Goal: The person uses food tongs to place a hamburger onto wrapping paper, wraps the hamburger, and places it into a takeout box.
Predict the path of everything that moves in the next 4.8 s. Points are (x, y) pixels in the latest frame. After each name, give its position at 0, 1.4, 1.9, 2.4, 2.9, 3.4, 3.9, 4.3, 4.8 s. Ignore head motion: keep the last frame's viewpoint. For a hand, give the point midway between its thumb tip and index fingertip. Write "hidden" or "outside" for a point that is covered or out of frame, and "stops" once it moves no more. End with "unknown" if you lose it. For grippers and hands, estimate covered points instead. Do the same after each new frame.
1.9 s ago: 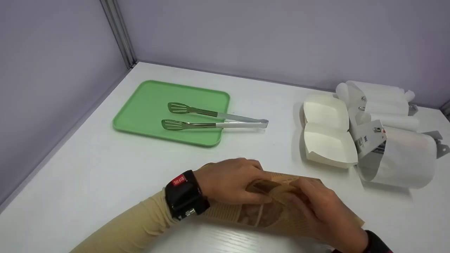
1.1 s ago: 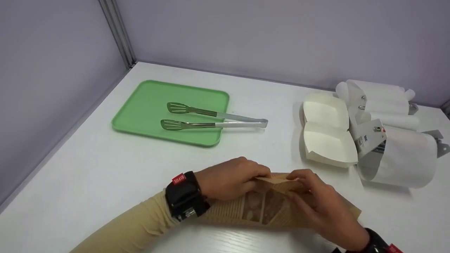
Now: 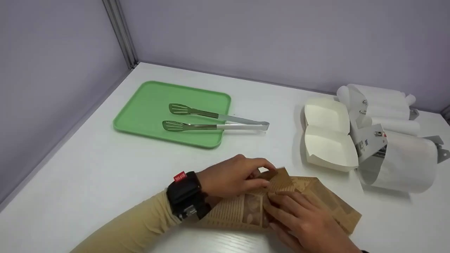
left hand: (272, 177) (275, 199) (277, 201) stops
right hand: (264, 214) (274, 213) (276, 213) (315, 199) (341, 202) (338, 206) (345, 208) (347, 202) (344, 204)

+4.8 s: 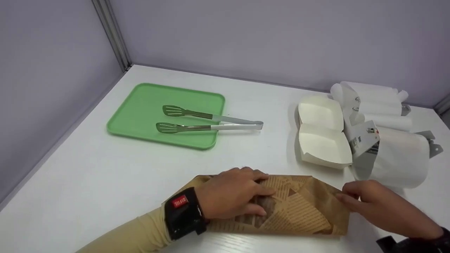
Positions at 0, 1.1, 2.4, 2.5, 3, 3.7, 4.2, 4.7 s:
hamburger in brown printed wrapping paper: (269, 204) (268, 204) (255, 205) (254, 205) (253, 206) stops
left hand: (272, 201) (272, 205) (272, 206) (271, 207) (269, 203) (265, 202) (260, 205) (256, 210)
right hand: (338, 201) (322, 193) (281, 185) (277, 186) (266, 193) (267, 204) (269, 212) (259, 203)

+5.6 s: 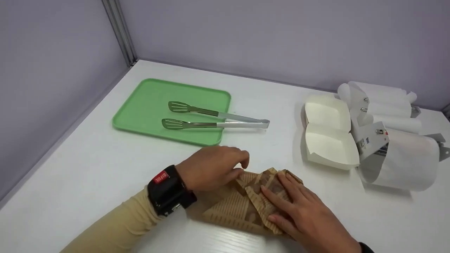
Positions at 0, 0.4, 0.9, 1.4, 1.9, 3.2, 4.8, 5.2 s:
hamburger in brown printed wrapping paper: (253, 200) (254, 194) (260, 189) (263, 189) (265, 189) (271, 193) stops
left hand: (245, 169) (231, 166) (219, 171) (226, 166) (236, 165) (275, 166) (276, 196) (276, 198)
right hand: (264, 200) (272, 194) (285, 187) (283, 189) (281, 190) (261, 204) (271, 197) (283, 179)

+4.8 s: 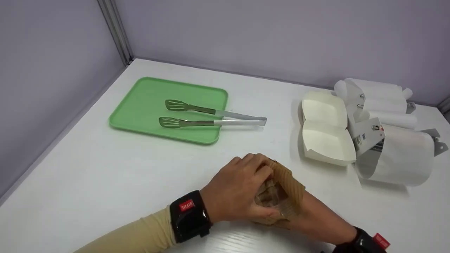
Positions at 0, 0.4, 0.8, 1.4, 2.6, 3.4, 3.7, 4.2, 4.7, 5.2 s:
hamburger in brown printed wrapping paper: (271, 193) (271, 192) (270, 193) (268, 194) (264, 195) stops
right hand: (269, 193) (280, 176) (277, 183) (284, 182) (263, 194) (264, 197) (265, 196) (275, 195) (296, 179) (337, 159)

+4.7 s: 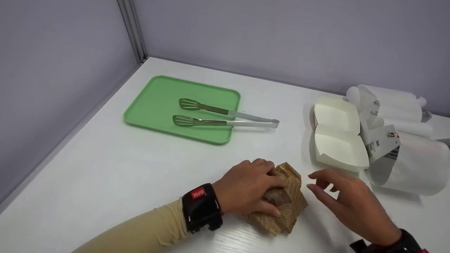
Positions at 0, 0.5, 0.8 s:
right hand: (309, 183) (352, 164) (373, 152)

